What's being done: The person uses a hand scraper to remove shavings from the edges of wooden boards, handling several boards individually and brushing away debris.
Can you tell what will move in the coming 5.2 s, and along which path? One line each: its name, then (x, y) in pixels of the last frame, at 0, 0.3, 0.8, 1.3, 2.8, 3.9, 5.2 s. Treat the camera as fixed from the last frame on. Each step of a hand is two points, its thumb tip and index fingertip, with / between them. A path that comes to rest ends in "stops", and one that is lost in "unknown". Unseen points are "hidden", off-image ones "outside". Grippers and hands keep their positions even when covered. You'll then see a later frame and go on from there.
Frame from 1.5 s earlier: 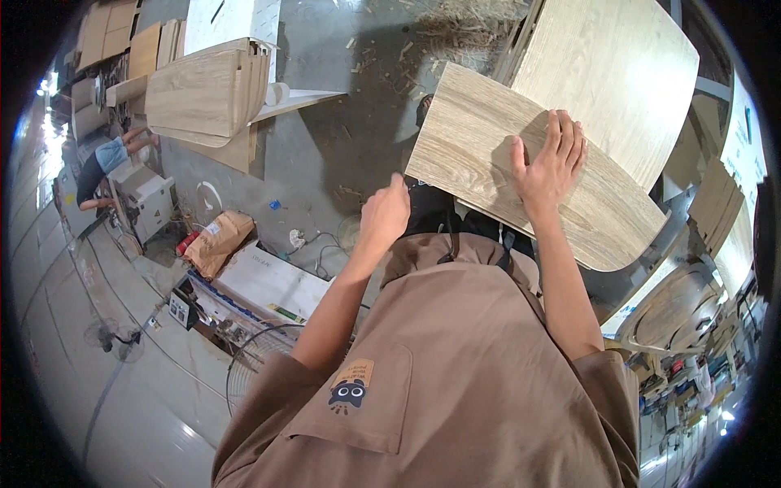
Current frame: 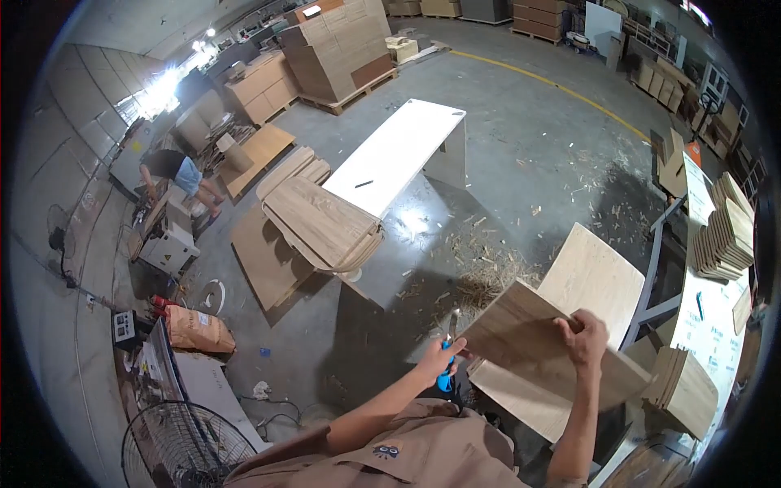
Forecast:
wood-grain board with one rounded corner: (547, 342) (542, 329) (534, 337) (535, 337) (532, 333) (539, 324) (539, 329)
blue-handled scraper knife: (448, 351) (425, 346) (439, 378) (431, 395) (445, 367) (510, 286) (470, 351)
left hand: (464, 337)/(461, 342) (437, 331)/(450, 326) (453, 384)/(450, 363) (436, 401)/(441, 381) (448, 376)/(460, 361) (513, 291)/(520, 279) (479, 358)/(475, 348)
right hand: (555, 321)/(573, 324) (548, 351)/(563, 337) (541, 395)/(544, 383) (539, 341)/(564, 335) (534, 341)/(561, 334) (531, 344)/(559, 337) (531, 372)/(552, 374)

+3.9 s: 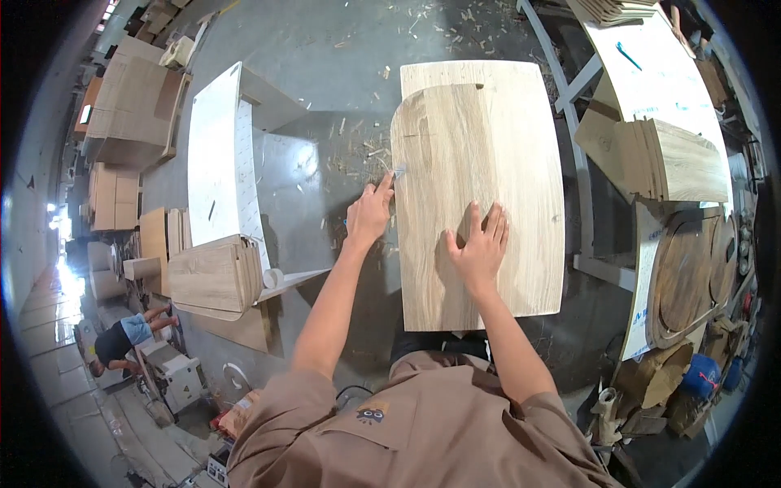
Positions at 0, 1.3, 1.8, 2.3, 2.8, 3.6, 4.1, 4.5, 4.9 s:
wood-grain board with one rounded corner: (444, 205) (451, 206) (462, 226) (454, 225) (447, 220) (443, 212) (445, 205) (449, 210) (457, 225)
blue-handled scraper knife: (383, 188) (399, 281) (432, 315) (370, 218) (364, 212) (354, 186) (364, 155) (393, 123) (375, 159)
left hand: (389, 192)/(389, 172) (413, 283)/(403, 273) (443, 314)/(431, 306) (378, 221)/(363, 204) (371, 218)/(364, 199) (356, 195)/(361, 175) (364, 164)/(377, 147) (393, 127)/(408, 115) (386, 165)/(384, 141)
right hand: (452, 231)/(478, 202) (477, 258)/(503, 241) (513, 244)/(536, 223) (446, 197)/(472, 169) (449, 202)/(474, 172) (450, 208)/(476, 177) (447, 210)/(474, 177) (446, 211)/(473, 177) (449, 218)/(469, 180)

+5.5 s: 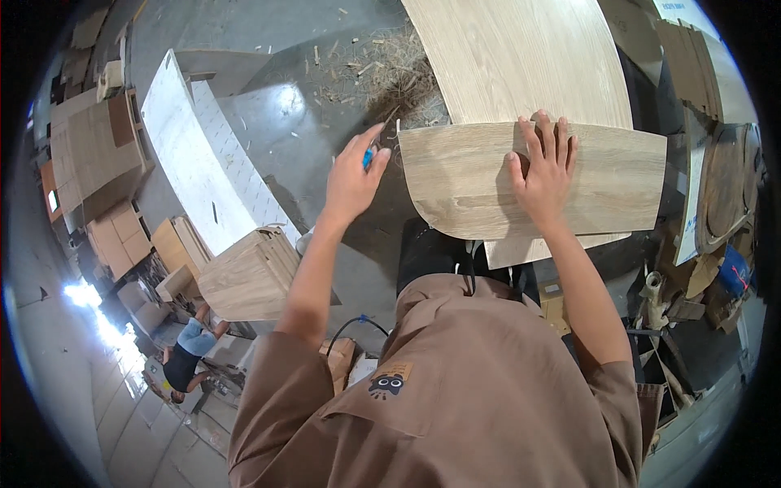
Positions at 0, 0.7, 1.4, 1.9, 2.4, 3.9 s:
blue-handled scraper knife: (372, 146) (378, 134) (378, 136) (380, 135) (375, 134) (368, 114)
left hand: (385, 150)/(380, 132) (382, 140)/(381, 127) (377, 142)/(373, 134) (375, 140)/(371, 134) (373, 140)/(368, 135) (368, 106)/(375, 115)

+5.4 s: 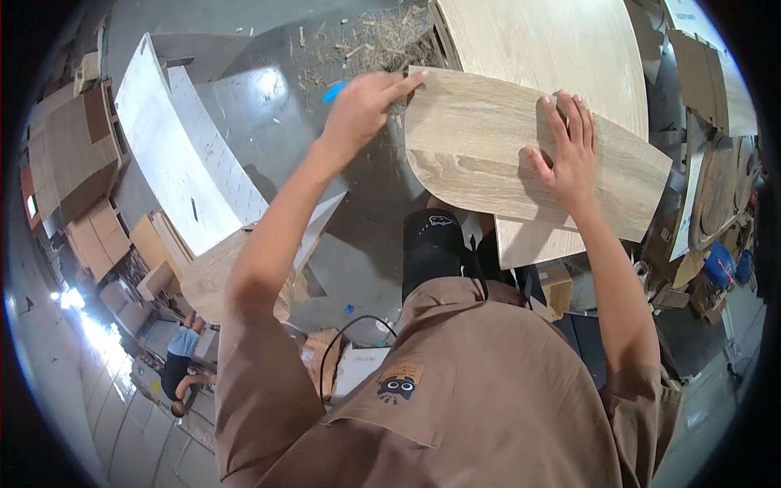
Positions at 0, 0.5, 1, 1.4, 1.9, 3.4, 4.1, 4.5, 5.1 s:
wood-grain board with one rounded corner: (535, 152) (530, 147) (531, 146) (529, 144) (530, 147) (538, 144) (502, 116) (498, 119) (507, 141)
blue-handled scraper knife: (354, 88) (428, 234) (379, 166) (369, 57) (371, 58) (427, 204) (376, 85) (383, 32) (436, 243)
left hand: (392, 95)/(425, 75) (461, 232)/(474, 215) (410, 155)/(407, 156) (398, 36)/(399, 45) (412, 43)/(411, 45) (437, 206)/(421, 181) (383, 50)/(380, 37) (394, 21)/outside (465, 241)/(492, 223)
right hand: (530, 145)/(547, 98) (528, 144)/(543, 98) (529, 148)/(547, 99) (526, 152)/(544, 102) (529, 151)/(544, 104) (540, 135)/(555, 95) (534, 155)/(556, 121) (525, 170)/(537, 130) (520, 156)/(537, 120)

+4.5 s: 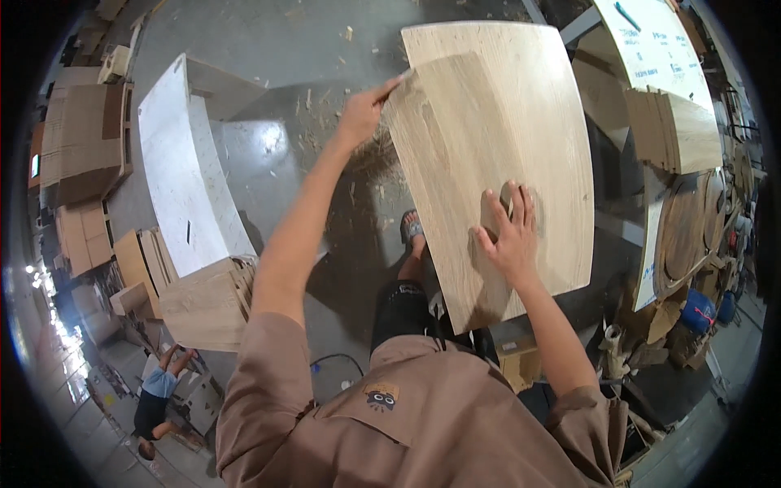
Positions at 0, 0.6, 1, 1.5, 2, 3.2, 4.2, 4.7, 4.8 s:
wood-grain board with one rounded corner: (461, 185) (468, 205) (465, 218) (467, 221) (468, 206) (444, 194) (443, 200) (445, 204) (438, 208)
blue-handled scraper knife: (373, 105) (398, 289) (396, 320) (416, 343) (414, 302) (366, 138) (387, 303) (391, 279) (389, 283)
left hand: (383, 97)/(398, 75) (425, 290)/(450, 274) (414, 315)/(432, 301) (438, 350)/(454, 343) (445, 303)/(433, 303) (368, 147)/(394, 127) (398, 280)/(388, 263) (407, 248)/(396, 255) (404, 246)/(392, 253)
right hand: (480, 227)/(490, 191) (475, 214)/(489, 183) (478, 219)/(499, 186) (473, 218)/(493, 186) (477, 222)/(493, 191) (476, 233)/(489, 201) (433, 352)/(431, 342) (466, 296)/(458, 297) (473, 296)/(465, 293)

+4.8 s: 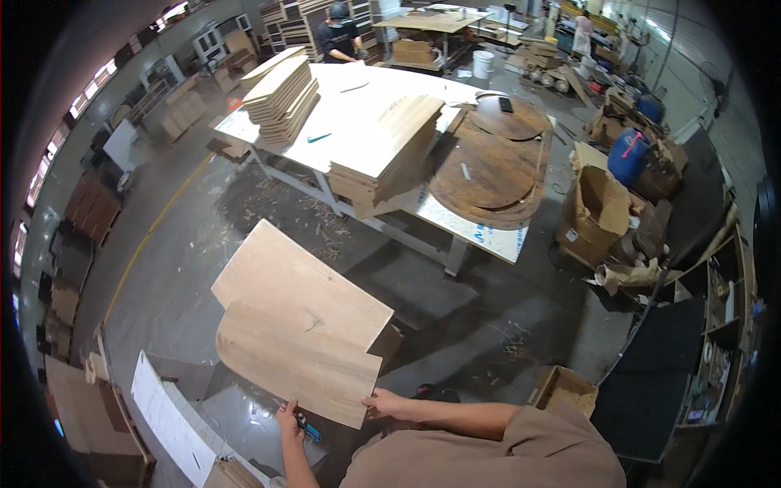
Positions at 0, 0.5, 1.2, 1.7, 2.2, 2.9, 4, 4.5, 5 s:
wood-grain board with one rounded corner: (295, 364) (330, 338) (318, 345) (327, 349) (332, 351) (294, 330) (313, 337) stops
blue-handled scraper knife: (304, 425) (293, 415) (233, 368) (249, 378) (276, 442) (338, 453) (239, 459) (417, 482) hidden
left hand: (292, 397)/(288, 405) (280, 390)/(287, 395) (248, 351)/(247, 352) (254, 376)/(242, 365) (266, 421)/(256, 414) (315, 436)/(318, 437) (234, 449)/(243, 451) (418, 472)/(421, 477) (517, 454)/(523, 456)
right hand: (357, 396)/(358, 399) (413, 308)/(422, 298) (305, 357)/(295, 334) (355, 374)/(343, 345) (366, 359)/(353, 350) (269, 297)/(266, 294) (281, 367)/(266, 350) stops

